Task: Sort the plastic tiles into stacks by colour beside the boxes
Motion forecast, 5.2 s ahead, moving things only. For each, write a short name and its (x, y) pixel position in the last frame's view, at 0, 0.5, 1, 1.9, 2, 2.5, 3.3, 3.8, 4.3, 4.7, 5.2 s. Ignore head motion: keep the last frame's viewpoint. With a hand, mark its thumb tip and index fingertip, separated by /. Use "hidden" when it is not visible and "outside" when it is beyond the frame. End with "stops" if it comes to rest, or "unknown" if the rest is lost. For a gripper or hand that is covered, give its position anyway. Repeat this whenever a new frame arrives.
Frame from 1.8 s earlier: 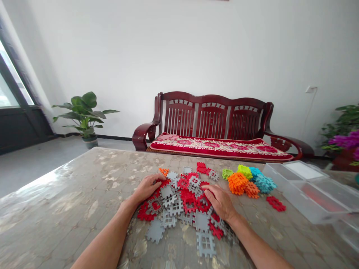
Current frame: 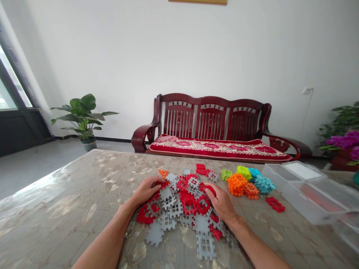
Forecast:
red tile with cut-outs: (210, 190) (210, 190) (209, 191) (212, 189) (217, 186) (217, 189) (214, 189) (248, 170) (278, 200) (274, 203) (269, 201)
right hand: (207, 189)/(203, 185) (206, 189)/(202, 187) (206, 190)/(201, 188) (210, 188)/(206, 184) (213, 186)/(210, 182) (218, 192)/(214, 177) (214, 196)/(208, 182) (247, 175)/(252, 166) (276, 200)/(286, 193) (271, 204)/(275, 196) (268, 203)/(271, 198)

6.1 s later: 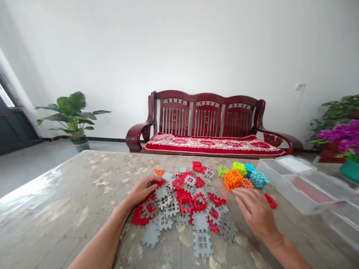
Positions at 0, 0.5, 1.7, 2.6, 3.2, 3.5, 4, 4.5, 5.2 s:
solid red tile: (199, 182) (199, 182) (216, 197) (214, 196) (235, 174) (265, 192) (266, 195) (268, 198) (268, 198)
right hand: (239, 198)/(233, 191) (201, 186)/(196, 176) (218, 202)/(211, 188) (216, 200)/(210, 190) (237, 181)/(239, 168) (266, 193)/(267, 183) unknown

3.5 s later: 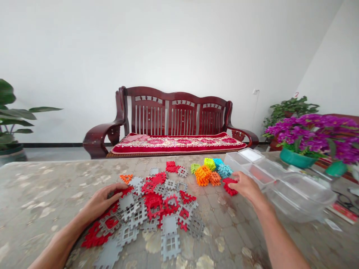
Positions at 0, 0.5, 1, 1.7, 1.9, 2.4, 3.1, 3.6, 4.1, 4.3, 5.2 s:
red tile with large hole: (172, 203) (172, 203) (172, 203) (172, 203) (171, 204) (176, 199) (178, 194) (179, 190) (197, 185) (222, 186) (230, 186)

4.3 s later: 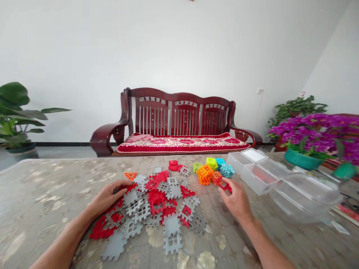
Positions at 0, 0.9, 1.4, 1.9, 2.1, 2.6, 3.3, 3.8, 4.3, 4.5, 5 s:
red tile with large hole: (223, 185) (232, 185) stops
right hand: (221, 186)/(221, 178) (231, 188)/(233, 181) (205, 200)/(202, 193) (190, 211)/(188, 202) (193, 203)/(190, 199) (198, 200)/(193, 196) (188, 194)/(186, 189) (189, 192)/(186, 190) (190, 190)/(186, 189) (189, 190)/(184, 188) (176, 166)/(171, 159)

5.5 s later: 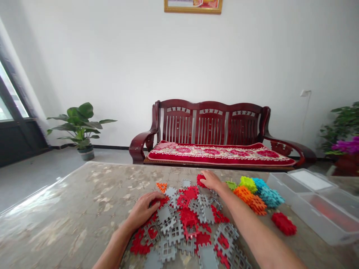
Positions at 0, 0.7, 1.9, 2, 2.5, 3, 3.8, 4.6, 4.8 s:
solid red tile: (201, 180) (220, 209) (280, 218) (280, 219) (283, 219) (283, 219) (283, 219) (283, 219) hidden
red square tile: (207, 184) (207, 184) (207, 184) (207, 184) (207, 184) (202, 181) (213, 188) (251, 215) (282, 216)
right hand: (202, 180)/(200, 175) (221, 213)/(219, 195) (276, 219)/(284, 209) (276, 221)/(284, 210) (226, 205)/(220, 195) (203, 186)/(202, 178) (210, 194)/(211, 182) (254, 224)/(250, 207) (281, 221)/(280, 206)

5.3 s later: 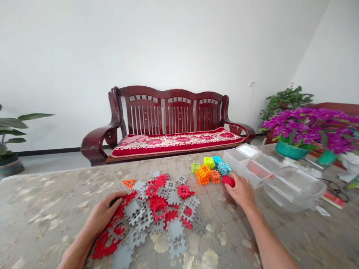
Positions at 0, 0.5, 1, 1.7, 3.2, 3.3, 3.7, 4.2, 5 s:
grey lattice tile: (191, 204) (191, 204) (191, 204) (191, 204) (193, 204) (193, 203) (195, 200) (199, 198) (198, 199)
grey lattice tile: (198, 222) (198, 222) (198, 222) (198, 222) (206, 205) (208, 203) (210, 202) (213, 201) (212, 190)
red window tile: (187, 217) (187, 217) (187, 217) (187, 217) (188, 218) (188, 218) (191, 213) (196, 209) (196, 209)
right hand: (228, 183)/(230, 175) (232, 181)/(235, 174) (229, 186)/(233, 177) (226, 183)/(230, 175) (209, 208)/(198, 200) (211, 206)/(197, 199) (210, 198)/(200, 197) (214, 196)/(206, 197) (212, 194)/(213, 188)

